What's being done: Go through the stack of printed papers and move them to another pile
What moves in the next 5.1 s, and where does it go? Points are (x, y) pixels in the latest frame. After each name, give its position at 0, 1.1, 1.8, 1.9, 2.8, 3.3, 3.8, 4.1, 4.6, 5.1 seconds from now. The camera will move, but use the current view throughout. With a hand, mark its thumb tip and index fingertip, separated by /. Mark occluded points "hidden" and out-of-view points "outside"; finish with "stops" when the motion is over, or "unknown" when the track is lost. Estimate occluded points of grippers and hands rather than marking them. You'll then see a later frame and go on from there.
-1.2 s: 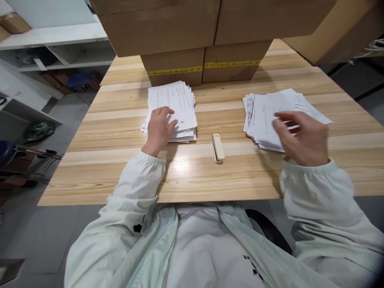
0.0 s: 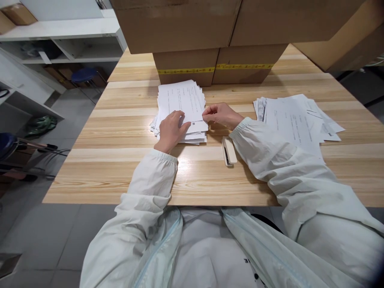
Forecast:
set of printed sheets: (182, 106) (181, 103) (180, 102) (180, 102) (187, 105) (227, 130) (224, 157) (218, 159) (260, 211) (269, 214)
left hand: (186, 123)/(184, 117) (172, 116)/(177, 104) (188, 120)/(185, 119) (186, 119)/(185, 118) (184, 121)/(190, 125) (185, 164)/(164, 135) (191, 163)/(187, 156) (190, 163)/(187, 161) (236, 205)/(220, 175) (253, 222)/(253, 221)
right hand: (203, 120)/(204, 118) (203, 121)/(202, 114) (197, 114)/(202, 114) (198, 111)/(202, 112) (204, 86)/(202, 103) (238, 138)/(231, 134) (230, 158)/(225, 149) (226, 162)/(220, 156) (272, 190)/(268, 184) (272, 195)/(263, 186)

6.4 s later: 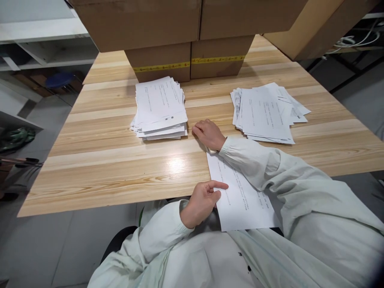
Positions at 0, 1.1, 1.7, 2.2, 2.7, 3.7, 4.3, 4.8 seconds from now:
set of printed sheets: (239, 196) (226, 193) (254, 141) (261, 112) (259, 108) stops
left hand: (223, 194)/(229, 189) (210, 201)/(211, 198) (190, 190)/(208, 200) (161, 115)/(164, 111) (169, 116)/(165, 107) (170, 113)/(166, 112) (161, 111)/(163, 103) (160, 113)/(168, 110)
right hand: (194, 127)/(194, 136) (222, 120)/(220, 106) unknown

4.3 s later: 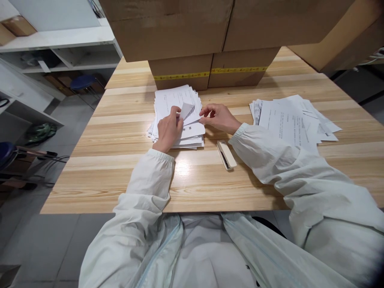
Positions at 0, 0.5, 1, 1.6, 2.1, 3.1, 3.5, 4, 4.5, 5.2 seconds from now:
set of printed sheets: (178, 106) (177, 106) (177, 107) (197, 128) (213, 183) (217, 181) (217, 178) (249, 193) (260, 204) (265, 206)
left hand: (179, 121)/(181, 112) (178, 122)/(185, 119) (182, 120)/(185, 119) (208, 153)/(212, 155) (189, 172)/(177, 160) (186, 174)/(191, 167) (190, 171)/(184, 162) (211, 184)/(204, 179) (241, 210)/(241, 202) (245, 207)/(246, 191)
right hand: (200, 122)/(201, 118) (197, 118)/(195, 119) (196, 117)/(193, 117) (196, 115)/(205, 126) (227, 173)/(219, 174) (233, 185)/(220, 176) (229, 179)/(221, 174) (256, 191)/(257, 186) (274, 196)/(271, 186) (298, 173)/(291, 160)

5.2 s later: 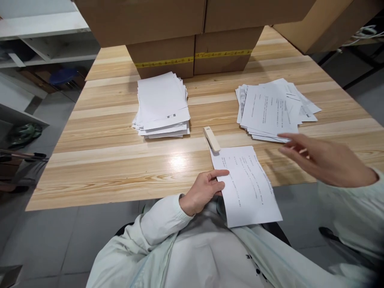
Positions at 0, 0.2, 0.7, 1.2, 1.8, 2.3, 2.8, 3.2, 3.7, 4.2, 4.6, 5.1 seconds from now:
set of printed sheets: (245, 184) (240, 181) (238, 190) (236, 186) (238, 192) (284, 107) (268, 107) stops
set of sheets with blank top page: (161, 98) (161, 98) (161, 98) (161, 98) (161, 98) (161, 98) (161, 98) (161, 98) (158, 94) stops
cream stapler: (212, 139) (212, 139) (209, 138) (208, 135) (202, 132) stops
left hand: (227, 186)/(230, 173) (228, 187)/(230, 173) (228, 184)/(229, 173) (225, 178)/(227, 170) (211, 190)/(220, 185) (196, 147)/(210, 143) (167, 114)/(163, 107) (164, 114)/(166, 102) (168, 116)/(166, 100) (163, 109)/(163, 103) (164, 110)/(163, 106) (154, 104)/(158, 96)
right hand: (275, 151)/(271, 140) (234, 124)/(229, 124) (191, 127)/(194, 135) (190, 125)/(191, 132) (238, 114)/(228, 111) (276, 125)/(279, 120) (290, 110)/(307, 93) (218, 81)/(215, 82) (183, 89)/(184, 91) (173, 77)/(176, 78) (181, 84)/(183, 85) (180, 91)/(183, 88)

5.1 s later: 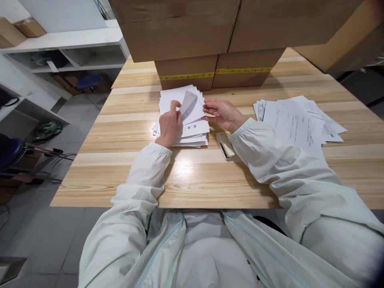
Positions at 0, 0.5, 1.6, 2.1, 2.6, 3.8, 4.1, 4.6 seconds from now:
set of sheets with blank top page: (182, 104) (180, 103) (207, 115) (227, 173) (236, 183) (271, 190) (271, 191) (271, 188)
left hand: (177, 114)/(180, 106) (187, 117)/(185, 114) (204, 135)/(206, 146) (192, 161)/(189, 140) (208, 173)/(206, 161) (229, 184)/(237, 175) (224, 181)/(234, 172) (227, 180)/(235, 173)

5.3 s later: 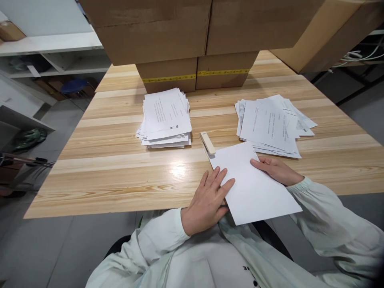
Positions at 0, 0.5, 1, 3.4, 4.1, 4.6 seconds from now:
set of sheets with blank top page: (251, 182) (249, 182) (248, 183) (258, 122) stops
left hand: (223, 205)/(234, 181) (218, 192)/(230, 175) (217, 192)/(229, 176) (167, 131)/(170, 122) (170, 128)/(173, 115) (168, 121)/(167, 117)
right hand: (246, 166)/(249, 168) (245, 166)/(249, 170) (237, 132)/(231, 131) (284, 112)/(289, 106) (189, 123)/(192, 119) (180, 112)/(182, 106)

